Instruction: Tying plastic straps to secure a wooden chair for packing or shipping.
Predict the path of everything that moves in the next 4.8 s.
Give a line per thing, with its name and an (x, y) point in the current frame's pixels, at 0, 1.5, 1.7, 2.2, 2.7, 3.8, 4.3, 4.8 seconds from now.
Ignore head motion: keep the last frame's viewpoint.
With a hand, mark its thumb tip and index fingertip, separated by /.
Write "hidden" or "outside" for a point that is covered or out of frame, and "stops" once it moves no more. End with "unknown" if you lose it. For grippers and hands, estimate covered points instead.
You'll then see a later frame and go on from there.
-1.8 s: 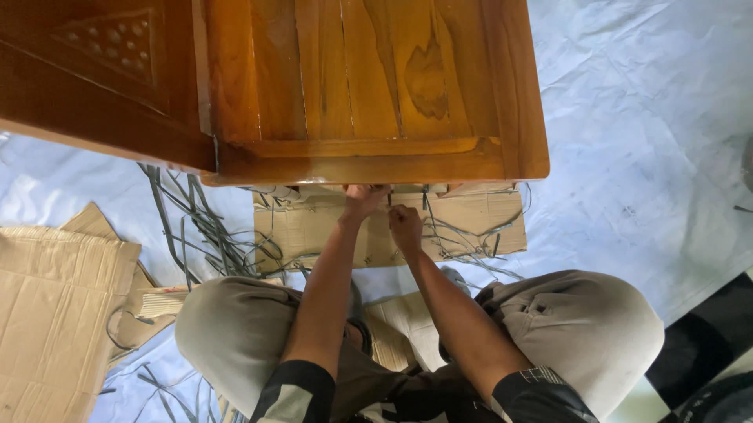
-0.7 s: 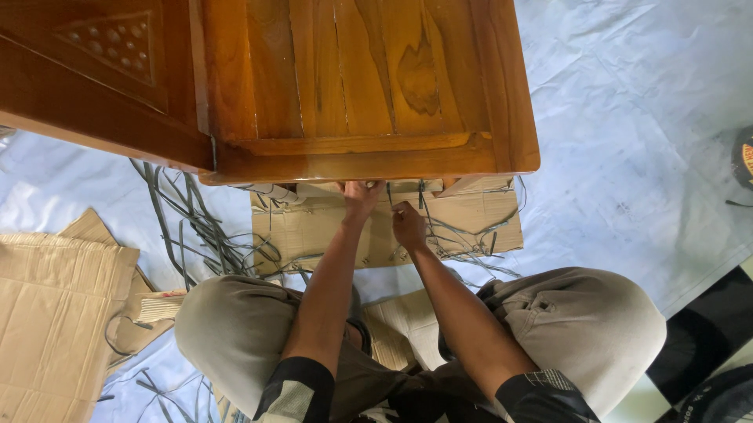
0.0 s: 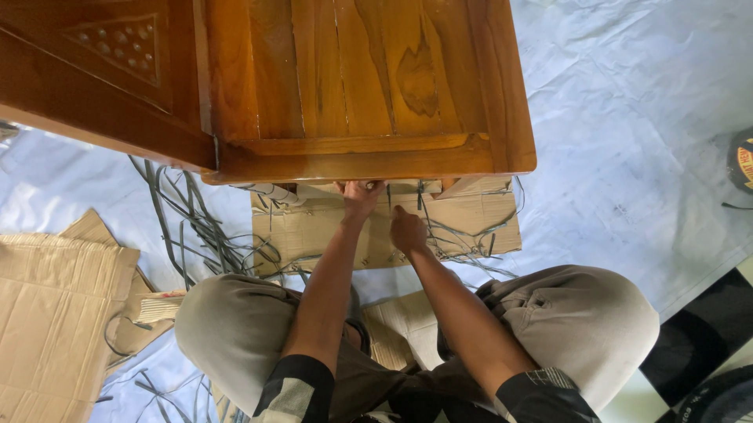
dark gray plastic strap: (389, 197) (390, 184) (391, 184) (397, 183) (398, 184) (393, 183) stops
left hand: (385, 183)/(375, 180) (392, 180)/(391, 176) (394, 183)/(391, 178) (394, 183)/(391, 180) (395, 184)/(392, 183) (391, 174)/(385, 175) (383, 171)/(378, 174) (384, 168)/(369, 168)
right hand: (397, 219)/(395, 220) (398, 189)/(393, 184) (397, 187)/(392, 184) (399, 184)/(406, 184) (403, 189)/(404, 184) (395, 184)/(397, 184) (397, 188)/(394, 187) (400, 199)/(397, 194)

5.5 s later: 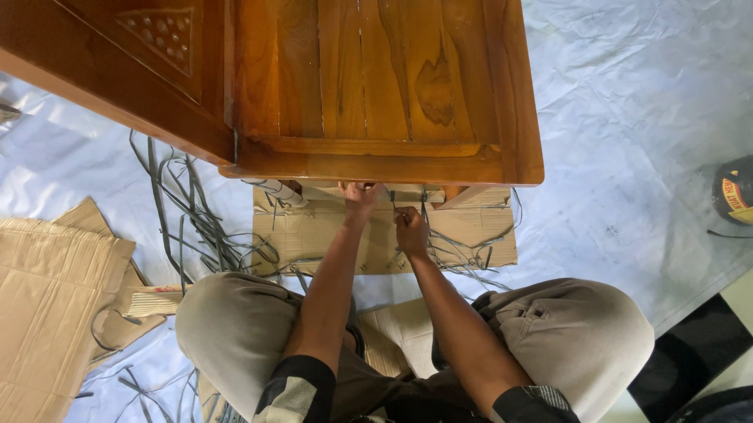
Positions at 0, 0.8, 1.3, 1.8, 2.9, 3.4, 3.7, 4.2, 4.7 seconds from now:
left hand: (380, 178)/(376, 183) (389, 189)/(386, 187) (390, 197)/(391, 187) (393, 194)/(391, 191) stops
right hand: (401, 216)/(397, 210) (393, 197)/(391, 195) (397, 196)/(396, 194) (400, 197)/(399, 199) (395, 200)/(398, 200) (397, 201)/(400, 202) (401, 203)/(400, 200) stops

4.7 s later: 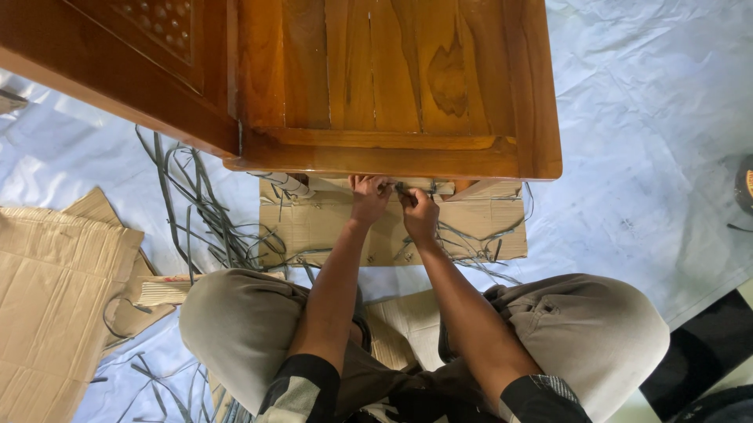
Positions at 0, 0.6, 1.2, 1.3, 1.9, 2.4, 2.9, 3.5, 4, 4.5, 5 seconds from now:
dark gray plastic strap: hidden (462, 242) (462, 242) (462, 242) (457, 219) (474, 225) (454, 263) (371, 340) outside outside (287, 345)
left hand: (393, 187)/(391, 184) (389, 178)/(385, 183) (395, 183)/(389, 170) (396, 184)/(391, 171) (395, 199)/(386, 188) (411, 222)/(409, 218) (413, 220)/(412, 218) (370, 200)/(360, 205) (323, 193)/(322, 199) (372, 203)/(365, 204) (361, 182)/(361, 171)
right hand: (403, 195)/(403, 193) (404, 199)/(406, 200) (411, 216)/(408, 214) (422, 222)/(420, 220) (446, 237)/(450, 227) (446, 226)/(443, 221) (421, 232)/(416, 226) (405, 250)/(404, 245) (400, 260)/(398, 253) (376, 215)/(373, 214) (393, 227)/(394, 234)

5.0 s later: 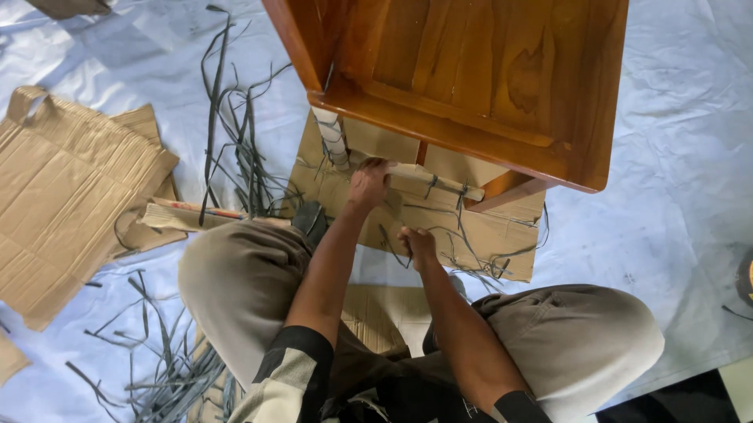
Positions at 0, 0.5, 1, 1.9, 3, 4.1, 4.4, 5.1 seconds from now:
dark gray plastic strap: (389, 239) (417, 150) (421, 137) (442, 97) (442, 88) (434, 112) (433, 126) (457, 132)
left hand: (390, 176)/(393, 166) (397, 180)/(399, 168) (405, 164)/(402, 165) (410, 169)/(404, 167) (406, 166)/(407, 163) (409, 170)/(398, 170) (407, 167)/(398, 167) (404, 164)/(403, 168)
right hand: (403, 228)/(403, 234) (410, 199)/(406, 203) (405, 185)/(406, 184) (413, 172)/(410, 175) (424, 166)/(418, 179) (407, 186)/(410, 183) (402, 191)/(405, 193) (412, 185)/(408, 185)

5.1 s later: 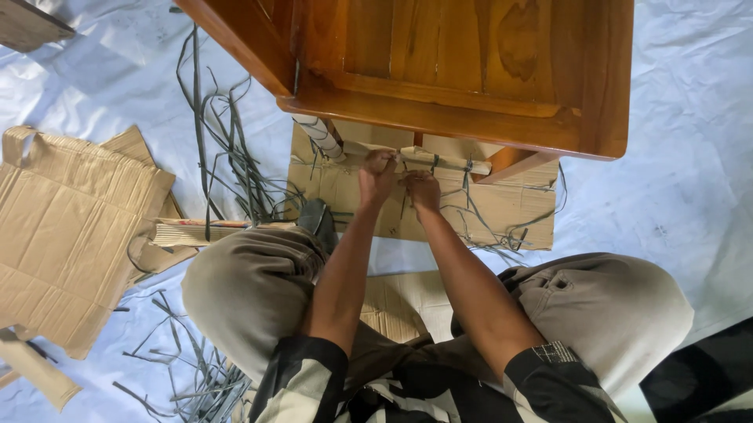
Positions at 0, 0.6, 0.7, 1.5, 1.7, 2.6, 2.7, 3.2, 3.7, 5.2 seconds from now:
dark gray plastic strap: (402, 173) (401, 173) (401, 171) (401, 167) (398, 166) (393, 162) (394, 160) (401, 155) (403, 153) (396, 155)
left hand: (395, 157)/(394, 161) (397, 173)/(395, 181) (400, 174)/(398, 182) (401, 184)/(400, 184) (399, 188)/(400, 185) (390, 163)/(387, 163) (392, 162)/(390, 162) (388, 163)/(393, 142) (394, 159)/(395, 158) (388, 148)/(387, 148)
right hand: (408, 175)/(405, 175) (404, 180)/(404, 178) (404, 180)/(403, 180) (399, 169)/(401, 164) (400, 169)/(399, 163) (393, 165)/(391, 165) (392, 167)/(392, 164) (400, 160)/(401, 163) stops

